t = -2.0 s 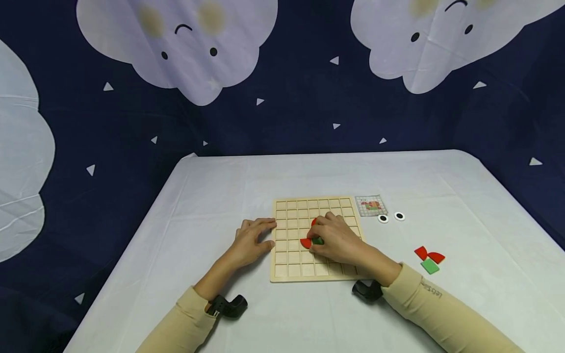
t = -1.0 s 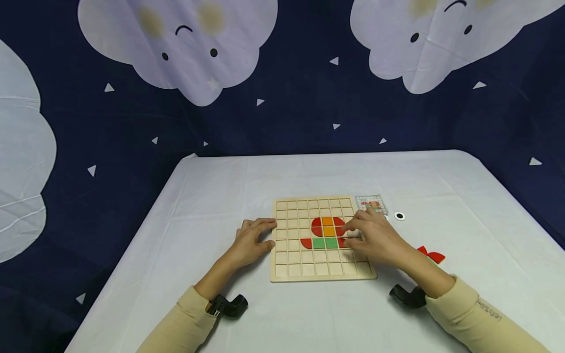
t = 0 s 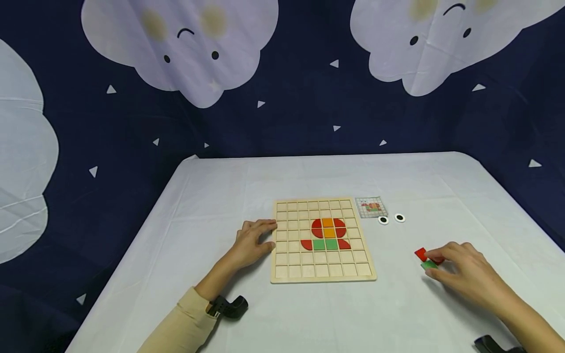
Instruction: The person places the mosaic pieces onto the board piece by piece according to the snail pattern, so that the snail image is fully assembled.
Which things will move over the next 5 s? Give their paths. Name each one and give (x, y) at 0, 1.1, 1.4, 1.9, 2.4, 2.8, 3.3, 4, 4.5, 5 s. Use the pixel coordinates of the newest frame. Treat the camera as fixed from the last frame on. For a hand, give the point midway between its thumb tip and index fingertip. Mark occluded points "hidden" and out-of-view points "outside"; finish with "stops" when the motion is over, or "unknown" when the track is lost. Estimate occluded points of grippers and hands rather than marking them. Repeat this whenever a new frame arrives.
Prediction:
green square tile: (429, 265) (428, 268) (426, 268) (397, 251) (348, 234) (322, 229) (307, 232) stops
right hand: (426, 265) (429, 272) (426, 271) (398, 253) (350, 235) (322, 232) (306, 234) (305, 236) (305, 235) (330, 229)

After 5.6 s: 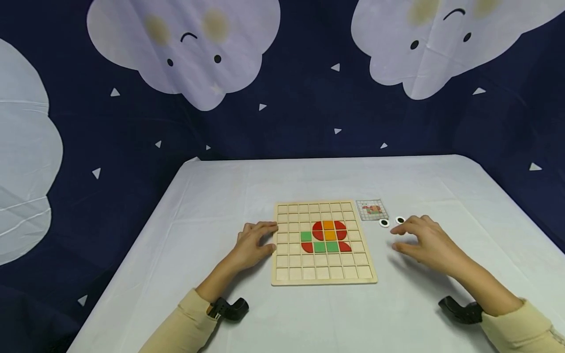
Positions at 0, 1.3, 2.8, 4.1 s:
red quarter-circle tile: hidden (435, 257) (335, 229) (305, 225)
right hand: (394, 240) (434, 257) (331, 232) (303, 227)

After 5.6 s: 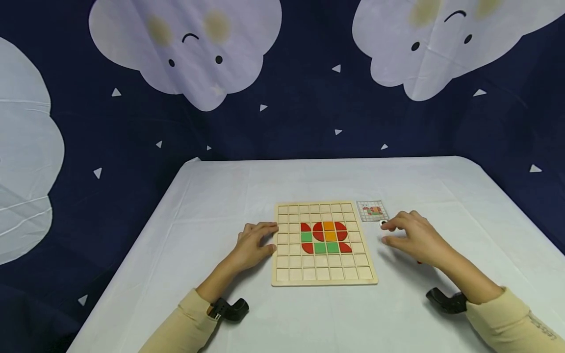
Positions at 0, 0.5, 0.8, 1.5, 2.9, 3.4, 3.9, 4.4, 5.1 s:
red quarter-circle tile: (421, 256) (421, 256) (421, 256) (416, 259) (403, 254) (340, 230) (301, 224) (295, 227) (294, 228)
right hand: (384, 235) (419, 255) (429, 260) (417, 261) (408, 254) (344, 230) (302, 223) (297, 228) (298, 227)

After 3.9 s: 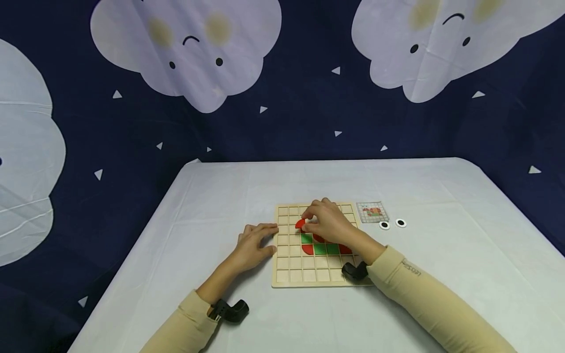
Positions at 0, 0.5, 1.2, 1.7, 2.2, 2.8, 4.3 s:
round black-and-white eye piece: (401, 223) (401, 223) (401, 223) (401, 223) (400, 222) (400, 222) (343, 217)
right hand: (302, 224) (297, 229) (297, 228) (338, 216) (384, 215) (400, 222) (343, 218)

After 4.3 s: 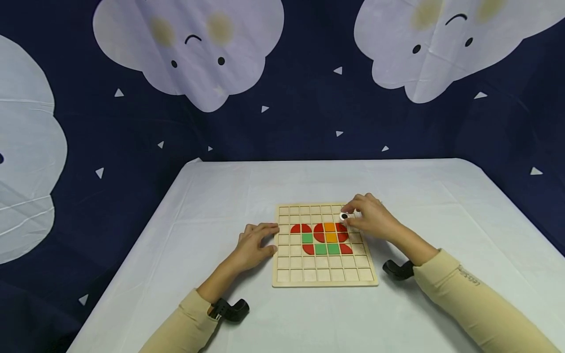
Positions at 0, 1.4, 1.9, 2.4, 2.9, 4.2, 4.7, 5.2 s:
round black-and-white eye piece: (344, 217) (305, 217) stops
round black-and-white eye piece: (385, 225) (385, 225) (385, 225) hidden hidden (385, 225) (384, 226) (353, 221)
right hand: (344, 218) (304, 218) (304, 219) (321, 211) (363, 214) (389, 226) (387, 227) (357, 222)

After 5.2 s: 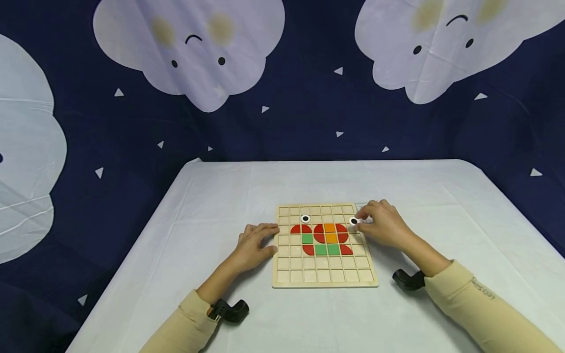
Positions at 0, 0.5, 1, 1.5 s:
round black-and-white eye piece: (353, 222) (309, 216) (295, 217) (294, 218)
right hand: (357, 223) (312, 219) (296, 218) (297, 221)

